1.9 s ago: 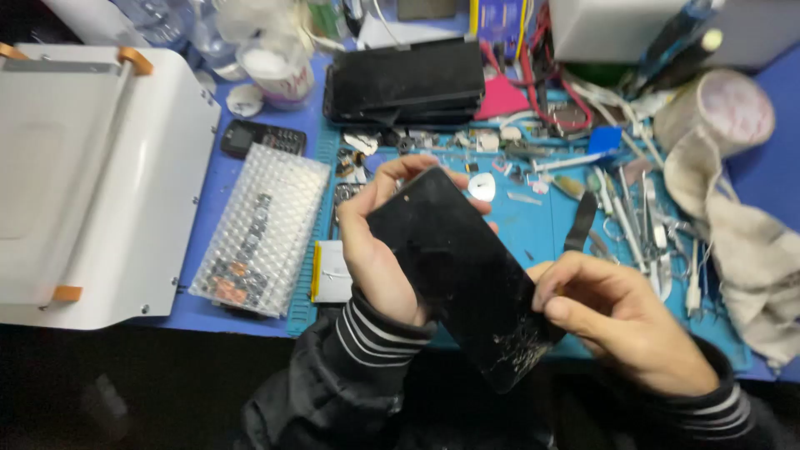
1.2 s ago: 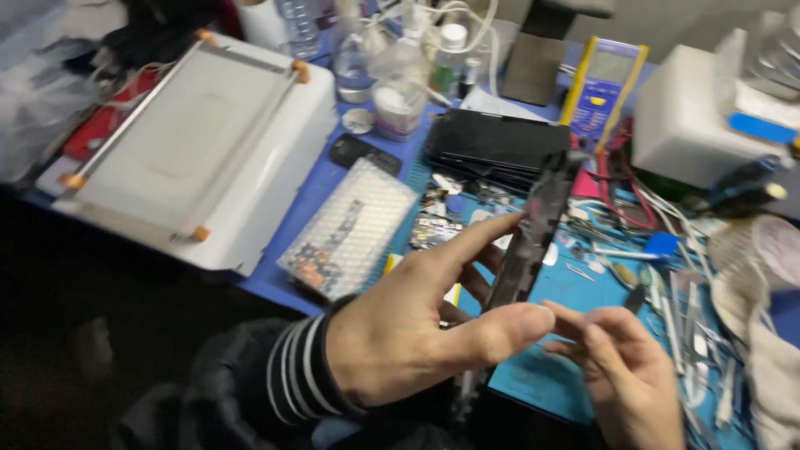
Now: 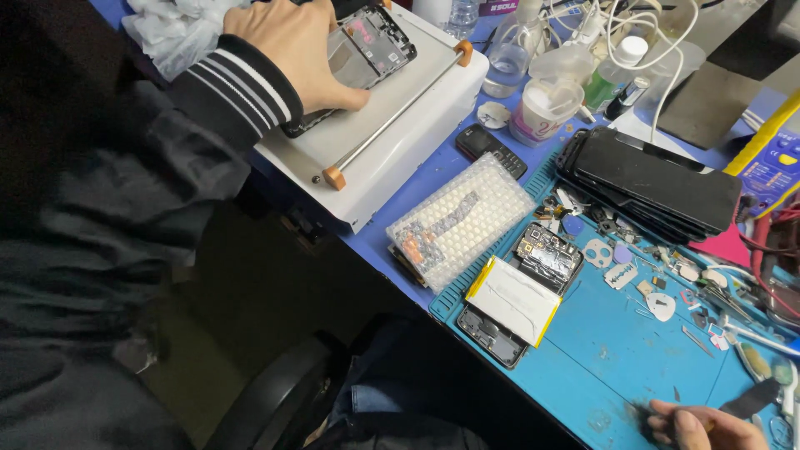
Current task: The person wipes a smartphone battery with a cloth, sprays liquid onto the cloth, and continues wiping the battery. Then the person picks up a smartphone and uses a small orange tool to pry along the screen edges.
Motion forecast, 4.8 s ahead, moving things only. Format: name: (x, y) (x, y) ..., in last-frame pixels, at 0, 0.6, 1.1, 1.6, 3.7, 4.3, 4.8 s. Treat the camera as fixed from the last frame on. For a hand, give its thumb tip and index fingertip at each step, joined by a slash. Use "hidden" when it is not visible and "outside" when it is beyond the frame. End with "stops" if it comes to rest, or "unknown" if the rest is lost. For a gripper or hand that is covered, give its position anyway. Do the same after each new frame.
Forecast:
cracked phone screen assembly: (356, 65) (363, 68) (331, 54) (362, 83) hidden (379, 111) (379, 111)
white phone battery with yellow edges: (512, 301) (512, 301) (512, 301) (512, 301) (512, 301) (512, 301) (559, 337)
razor blade with yellow tape: hidden hidden hidden hidden (696, 449) (686, 449) outside
left hand: (355, 92)/(314, 36) (363, 99)/(331, 36) (358, 64)/(313, 17) (396, 83)/(328, 41) outside (486, 359)/(549, 288) (526, 358)/(598, 275)
right hand: (686, 413)/(671, 426) (684, 415)/(669, 432) (684, 419)/(672, 430) (688, 426)/(677, 441) (668, 436)/(679, 437) (664, 436)/(673, 436) outside

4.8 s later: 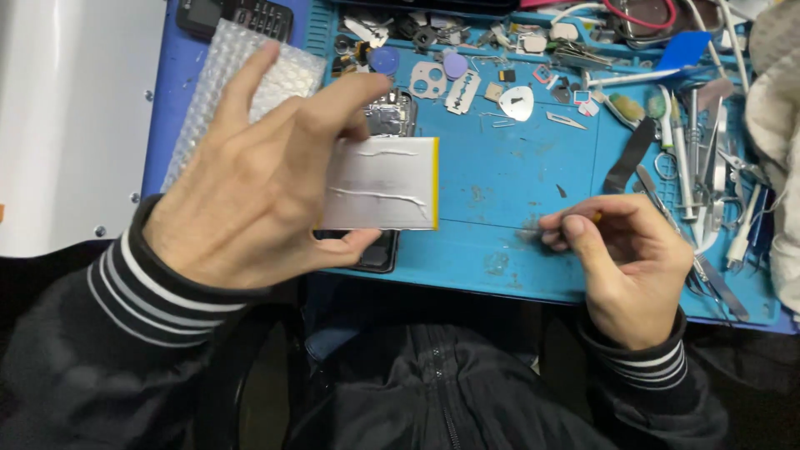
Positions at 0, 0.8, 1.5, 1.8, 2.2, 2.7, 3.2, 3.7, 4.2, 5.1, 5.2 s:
white phone battery with yellow edges: (379, 184) (502, 197) stops
off-white cloth: (778, 150) (778, 150) outside (794, 318) (499, 356) (304, 329) (307, 324) (173, 407) (124, 445) (183, 360) (200, 363)
clear spray bottle: outside outside outside outside outside outside outside (367, 402) (357, 400) outside outside
razor blade with yellow tape: (592, 217) (604, 203) (616, 190) stops
left hand: (368, 222)/(370, 70) (537, 277)/(547, 224) (507, 335)/(541, 316) outside (415, 404)/(385, 407) (314, 356)/(313, 342) (306, 350)/(304, 306) (108, 397)/(150, 442) (57, 449)/outside (147, 363)/(191, 353) (169, 363)/(214, 346)
right hand: (570, 223)/(577, 216) (643, 238)/(662, 207) outside (738, 342)/(734, 340) (454, 304)/(448, 238) outside unknown

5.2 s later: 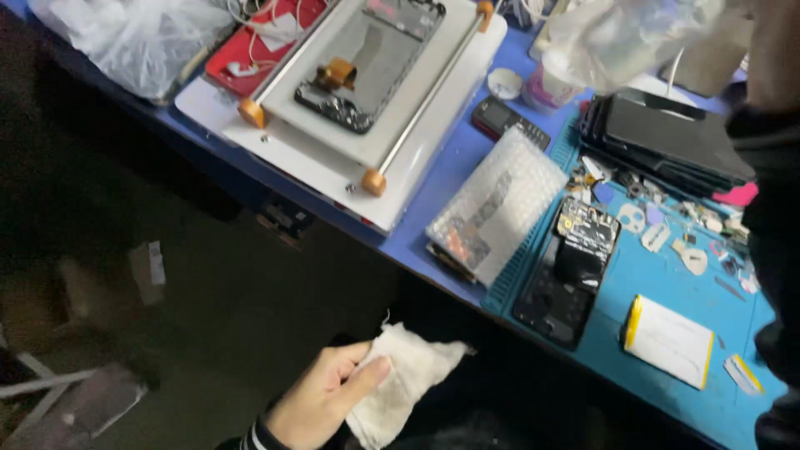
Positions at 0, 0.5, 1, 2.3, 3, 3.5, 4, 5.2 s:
off-white cloth: (400, 379) (400, 353) (432, 371) outside (754, 420) (731, 420) (729, 415) (722, 415)
clear spray bottle: (669, 127) (602, 82) (534, 36) hidden hidden hidden hidden hidden
left hand: (383, 368)/(404, 370) (368, 357)/(387, 353) (393, 377)/(403, 377) outside (702, 448)/(726, 424) (686, 436)/(700, 418) (679, 438)/(703, 424) (675, 435)/(700, 422)

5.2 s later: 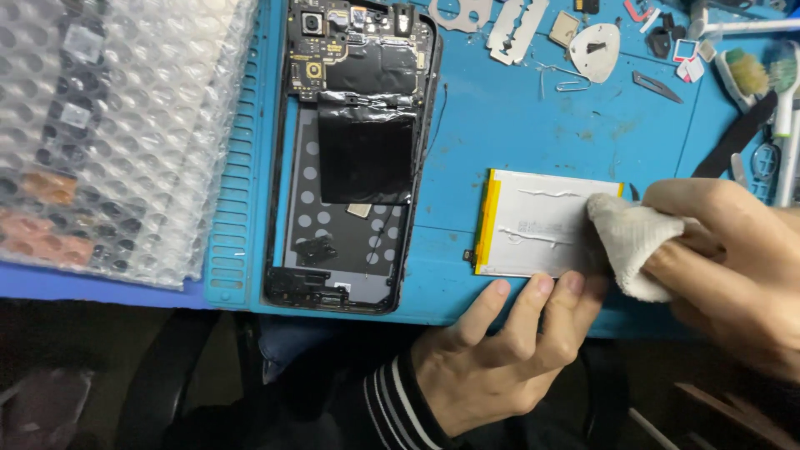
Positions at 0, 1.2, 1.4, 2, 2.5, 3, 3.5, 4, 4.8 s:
off-white cloth: (632, 244) (613, 236) (610, 234) (607, 239) (612, 238) (607, 231) (607, 229) (595, 229) (593, 228)
right hand: (669, 263)/(619, 235) (654, 250)/(613, 223) (647, 248)/(613, 227) (646, 261)/(602, 234) (658, 255)/(607, 229) (634, 249)/(630, 220) (651, 236)/(613, 218) (652, 233)/(613, 217) (651, 251)/(602, 221)

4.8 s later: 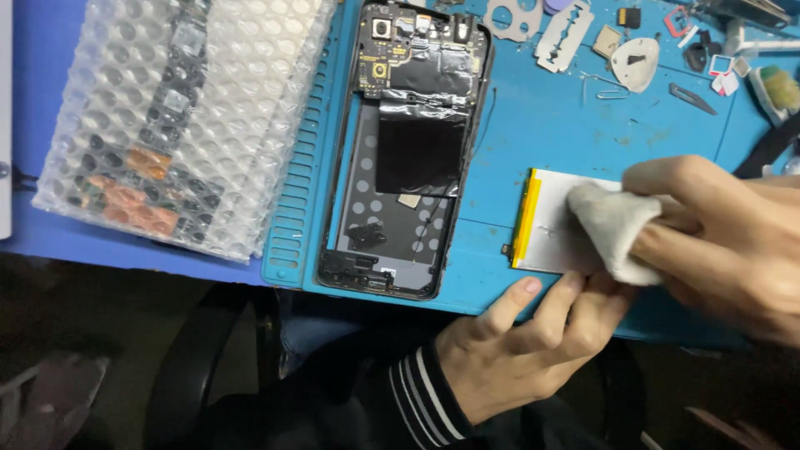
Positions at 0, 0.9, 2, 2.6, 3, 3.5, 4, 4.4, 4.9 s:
off-white cloth: (615, 229) (765, 350) (682, 315) (675, 300) (676, 314) (672, 316) (671, 293) (664, 289) (661, 293)
left hand: (586, 300)/(623, 275) (609, 307)/(651, 287) (625, 306)/(639, 283) (625, 311)/(638, 284) (628, 310)/(637, 286) (625, 311)/(640, 288) (620, 310)/(633, 290) (610, 309)/(620, 290) (614, 310)/(620, 292)
right hand: (672, 251)/(624, 222) (732, 362)/(718, 311) (686, 375)/(679, 317) (673, 350)/(673, 299) (658, 362)/(673, 310) (669, 359)/(663, 296) (704, 360)/(671, 287) (701, 345)/(663, 279) (681, 358)/(662, 283)

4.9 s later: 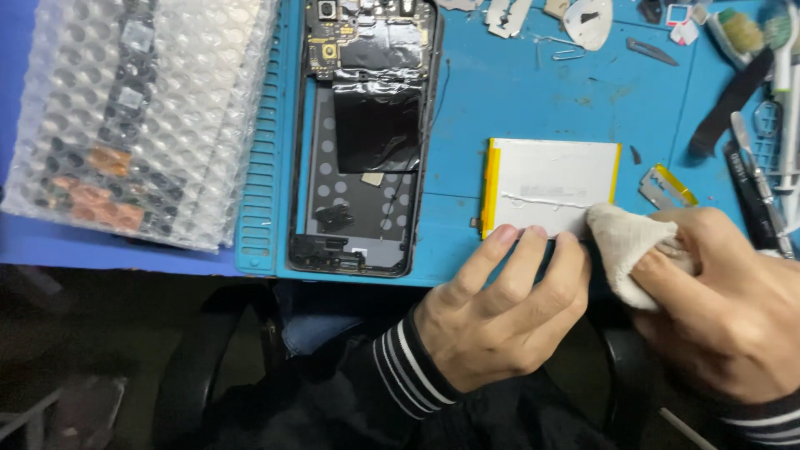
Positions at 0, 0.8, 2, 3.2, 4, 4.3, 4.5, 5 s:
off-white cloth: (634, 251) (630, 247) (624, 245) (605, 242) (578, 237) (595, 244) (589, 236) (572, 234)
left hand: (574, 267)/(580, 249) (573, 269)/(575, 252) (565, 280)/(579, 263) (566, 286)/(571, 278) (487, 357)/(494, 351) (486, 345)/(496, 342) (494, 356)/(505, 348) (511, 357)/(523, 349)
right hand: (658, 315)/(632, 240) (661, 296)/(619, 226) (645, 283)/(607, 222) (634, 269)/(594, 222) (597, 257)/(567, 210) (611, 274)/(568, 216) (606, 269)/(573, 214) (599, 259)/(554, 209)

